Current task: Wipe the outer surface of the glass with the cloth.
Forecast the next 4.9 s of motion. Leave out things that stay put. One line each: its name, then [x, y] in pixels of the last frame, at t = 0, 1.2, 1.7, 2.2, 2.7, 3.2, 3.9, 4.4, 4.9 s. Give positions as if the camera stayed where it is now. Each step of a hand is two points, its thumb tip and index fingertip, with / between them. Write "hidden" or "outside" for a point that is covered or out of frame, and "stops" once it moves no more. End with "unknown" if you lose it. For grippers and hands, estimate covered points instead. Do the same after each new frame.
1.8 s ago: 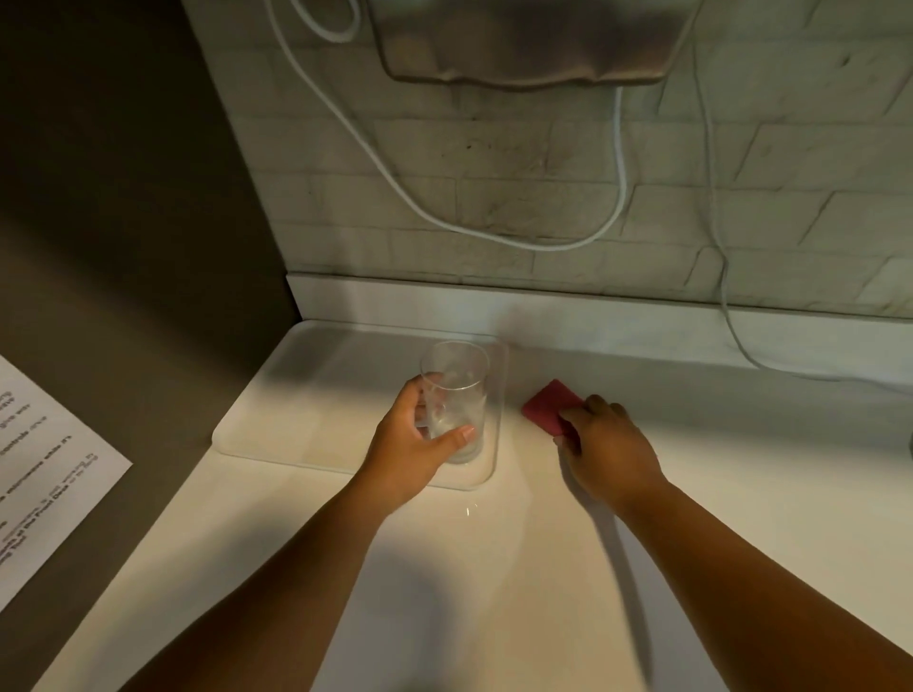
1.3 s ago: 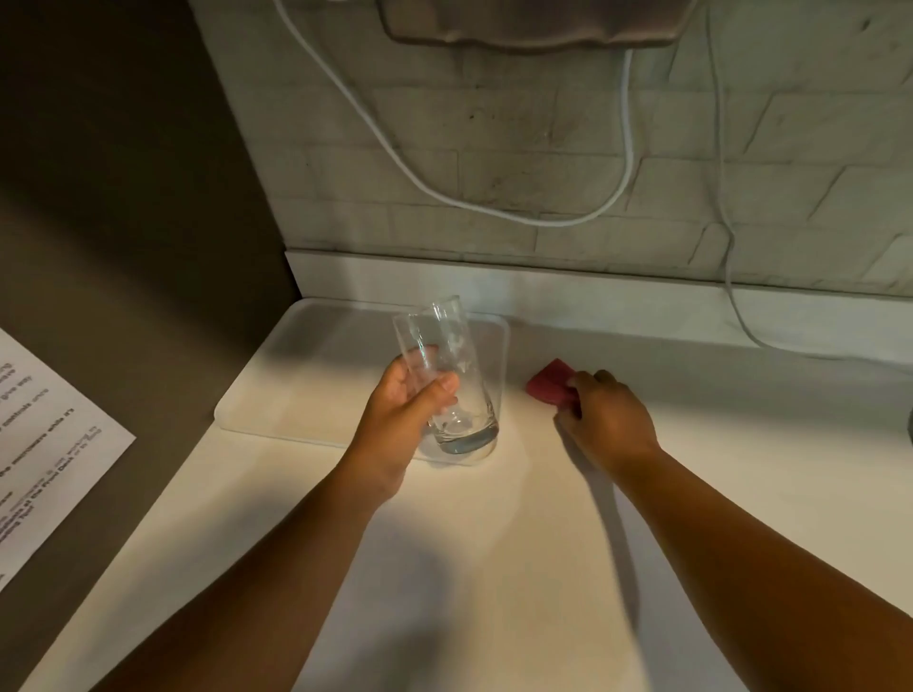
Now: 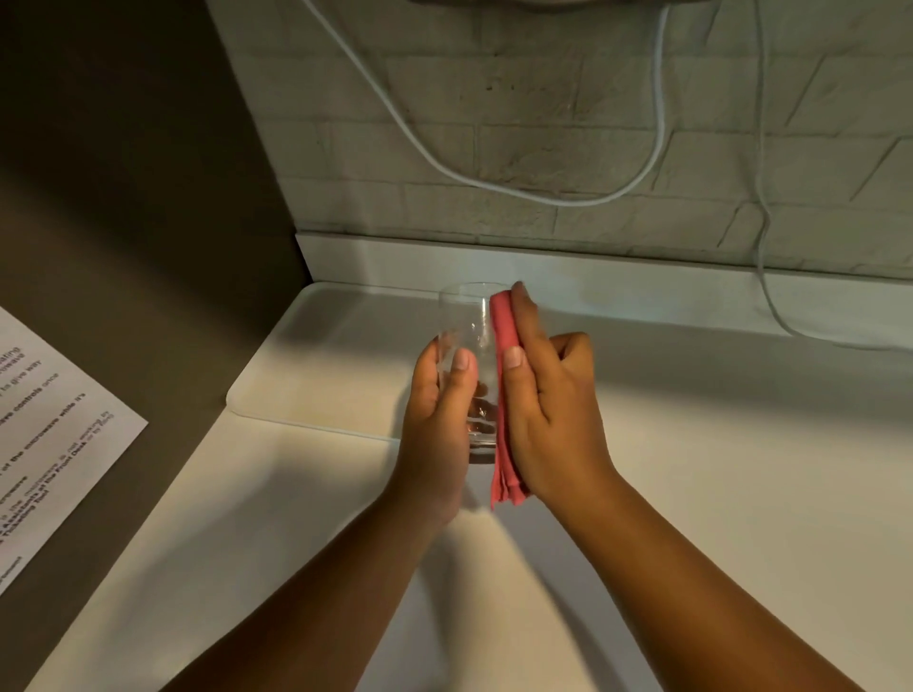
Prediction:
clear drinking glass: [475, 372] [446, 364] [452, 371] [433, 354] [450, 374] [439, 358] [439, 352] [429, 341] [428, 361]
folded pink-red cloth: [504, 397] [480, 396] [471, 388] [461, 409] [473, 370] [460, 394] [461, 382] [528, 352] [529, 384]
left hand: [466, 351]/[466, 330] [431, 342]/[452, 337] [437, 349]/[451, 336] [420, 328]/[417, 316] [441, 347]/[432, 330] [419, 333]/[433, 316] [421, 328]/[438, 313] [390, 326]/[430, 313] [402, 340]/[458, 350]
right hand: [518, 348]/[525, 285] [486, 336]/[496, 278] [457, 342]/[462, 273] [438, 377]/[433, 311] [473, 290]/[476, 233] [439, 355]/[426, 303] [440, 344]/[435, 271] [545, 277]/[553, 221] [546, 321]/[550, 260]

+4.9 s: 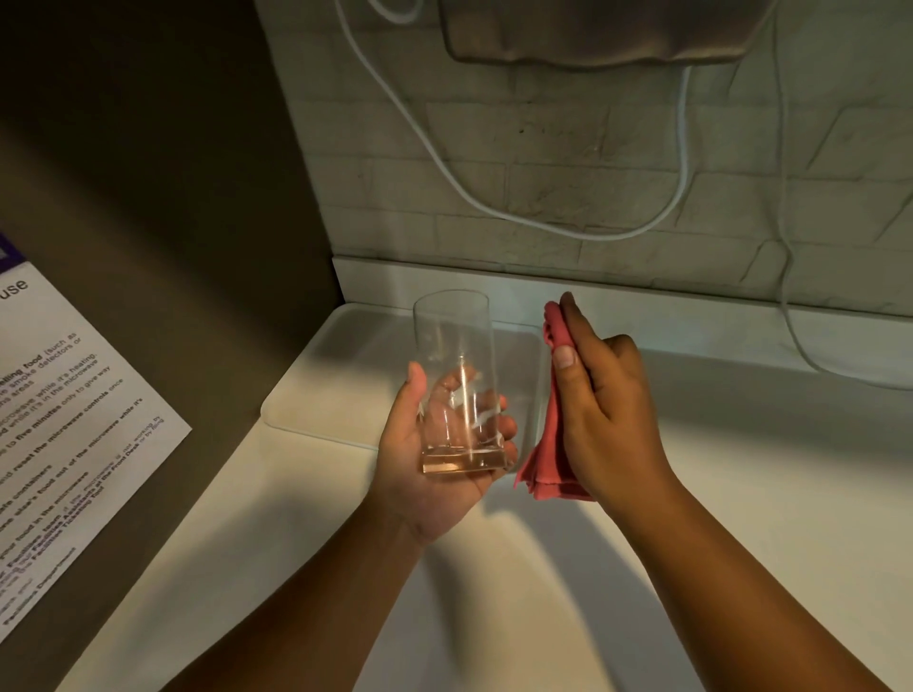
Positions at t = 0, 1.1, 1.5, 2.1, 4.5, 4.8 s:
clear drinking glass: [458, 382] [472, 381] [483, 388] [472, 370] [470, 379] [452, 356]
folded pink-red cloth: [553, 408] [493, 401] [490, 390] [483, 394] [487, 392] [467, 406]
left hand: [436, 361]/[486, 373] [433, 370]/[486, 373] [451, 372]/[490, 368] [450, 352]/[486, 351] [442, 369]/[490, 371] [425, 342]/[480, 352]
right hand: [573, 349]/[577, 292] [493, 337]/[497, 280] [482, 322]/[484, 269] [462, 347]/[464, 304] [477, 323]/[477, 271] [449, 365]/[445, 328]

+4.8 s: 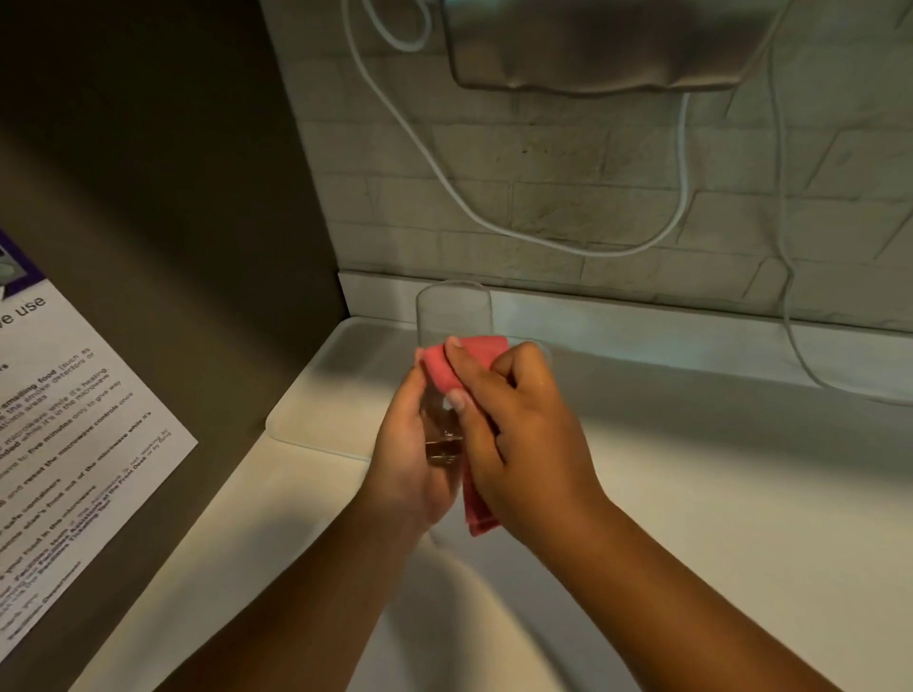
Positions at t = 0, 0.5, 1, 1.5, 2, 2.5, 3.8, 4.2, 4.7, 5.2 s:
clear drinking glass: [456, 371] [469, 383] [475, 390] [455, 374] [485, 391] [445, 364] [477, 395] [457, 381] [473, 385] [485, 398]
folded pink-red cloth: [472, 422] [495, 395] [486, 404] [473, 425] [504, 386] [561, 404] [489, 398] [474, 415] [483, 389] [488, 400]
left hand: [430, 357]/[485, 367] [449, 369]/[478, 375] [459, 373]/[486, 370] [447, 358]/[486, 369] [462, 372]/[490, 378] [407, 331]/[473, 350] [460, 375]/[499, 369] [439, 360]/[475, 360] [466, 363]/[481, 358] [469, 381]/[490, 372]
right hand: [455, 381]/[450, 344] [495, 327]/[496, 280] [469, 331]/[470, 293] [457, 394]/[441, 355] [502, 315]/[506, 268] [576, 339]/[582, 288] [485, 321]/[485, 277] [462, 371]/[452, 331] [479, 310]/[479, 273] [478, 325]/[473, 292]

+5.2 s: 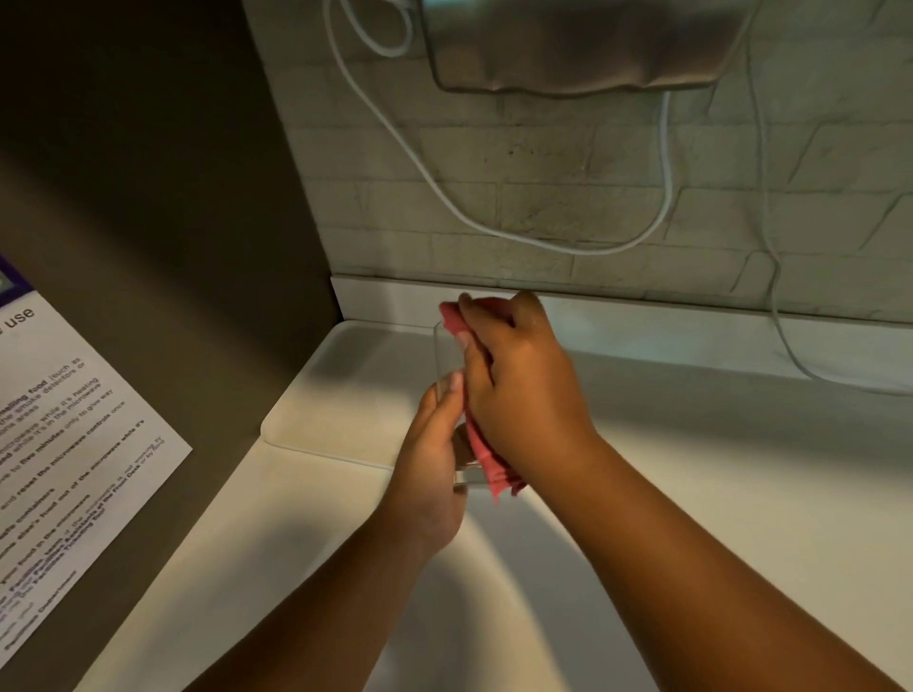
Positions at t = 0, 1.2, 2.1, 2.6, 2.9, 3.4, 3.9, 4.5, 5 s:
clear drinking glass: [475, 398] [476, 397] [445, 390] [456, 384] [466, 390] [459, 385] [474, 391] [476, 391] [488, 400]
folded pink-red cloth: [476, 399] [525, 369] [570, 415] [524, 427] [477, 432] [479, 435] [491, 405] [501, 399] [498, 399]
left hand: [458, 381]/[480, 372] [463, 380]/[480, 368] [416, 368]/[468, 372] [418, 368]/[472, 374] [447, 377]/[497, 379] [440, 370]/[483, 376] [445, 372]/[474, 373] [456, 364]/[477, 363] [465, 378]/[494, 377]
right hand: [465, 326]/[460, 293] [530, 294]/[524, 266] [579, 342]/[572, 311] [520, 375]/[527, 319] [456, 408]/[444, 366] [462, 395]/[450, 351] [483, 339]/[480, 294] [495, 334]/[497, 285] [492, 329]/[489, 283]

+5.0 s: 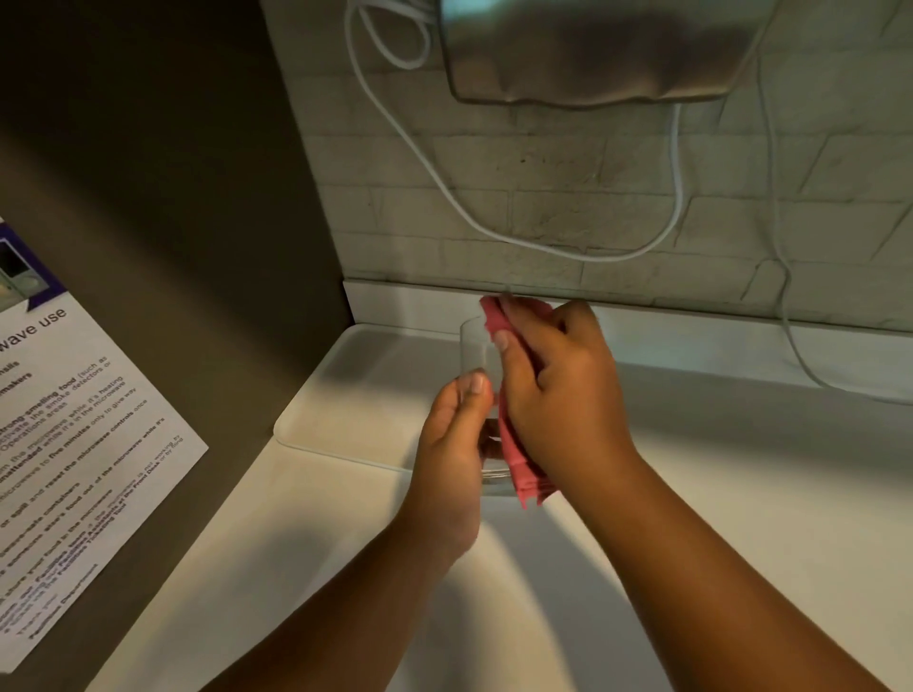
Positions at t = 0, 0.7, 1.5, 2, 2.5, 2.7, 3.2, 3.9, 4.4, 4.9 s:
clear drinking glass: [501, 404] [476, 390] [463, 376] [476, 389] [490, 400] [484, 393] [483, 392] [488, 395] [476, 384] [489, 388]
folded pink-red cloth: [511, 402] [484, 418] [585, 379] [522, 440] [504, 397] [510, 391] [491, 390] [491, 392] [507, 394] [483, 387]
left hand: [478, 381]/[506, 381] [458, 370]/[485, 362] [444, 348]/[469, 352] [448, 365]/[500, 368] [454, 375]/[499, 369] [455, 366]/[490, 368] [452, 367]/[495, 368] [464, 368]/[503, 366] [451, 359]/[489, 362] [469, 361]/[508, 359]
right hand: [506, 334]/[503, 289] [468, 371]/[465, 330] [593, 301]/[593, 264] [517, 383]/[517, 336] [497, 325]/[495, 283] [513, 320]/[520, 271] [477, 319]/[470, 284] [472, 324]/[467, 286] [508, 325]/[506, 282] [468, 335]/[461, 296]

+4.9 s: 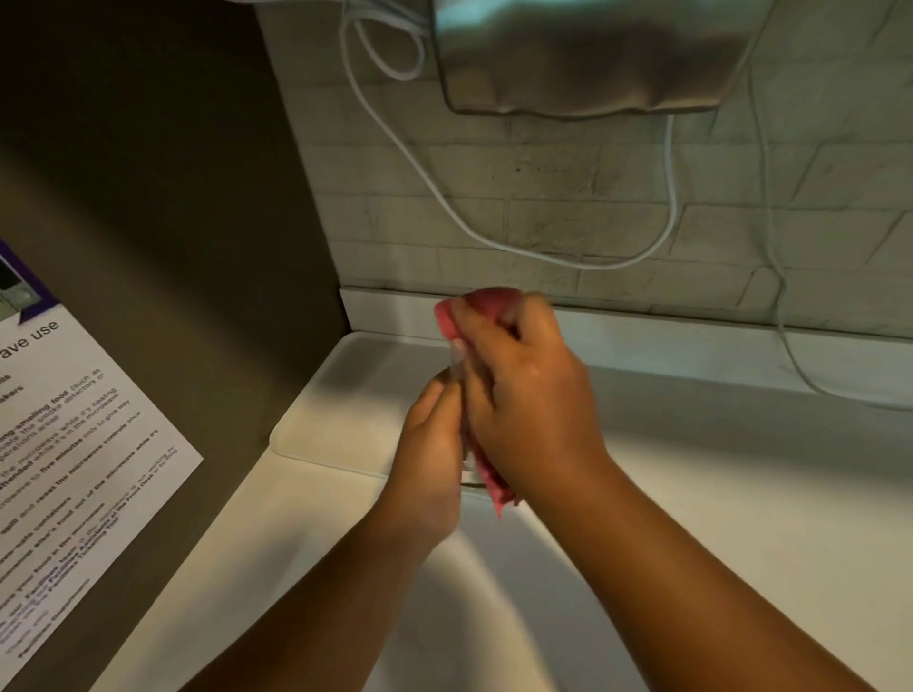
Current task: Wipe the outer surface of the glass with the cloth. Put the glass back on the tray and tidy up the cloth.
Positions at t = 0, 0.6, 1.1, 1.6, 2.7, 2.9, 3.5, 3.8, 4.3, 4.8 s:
clear drinking glass: [485, 398] [470, 392] [466, 392] [483, 402] [470, 383] [494, 398] [480, 401] [496, 425] [492, 422] [502, 417]
folded pink-red cloth: [479, 398] [582, 410] [539, 454] [485, 421] [499, 420] [520, 387] [594, 414] [651, 458] [695, 488] [698, 506]
left hand: [465, 371]/[504, 368] [454, 366]/[479, 376] [432, 364]/[486, 371] [456, 382]/[505, 385] [431, 341]/[493, 352] [456, 360]/[525, 376] [448, 366]/[522, 373] [509, 427]/[493, 381] [509, 445]/[477, 387] [552, 475]/[530, 463]
right hand: [464, 346]/[456, 307] [593, 337]/[589, 307] [539, 385]/[541, 340] [457, 379]/[445, 346] [492, 357]/[492, 313] [516, 313]/[520, 270] [602, 340]/[590, 326] [652, 382]/[642, 368] [691, 419]/[680, 391] [677, 440]/[671, 399]

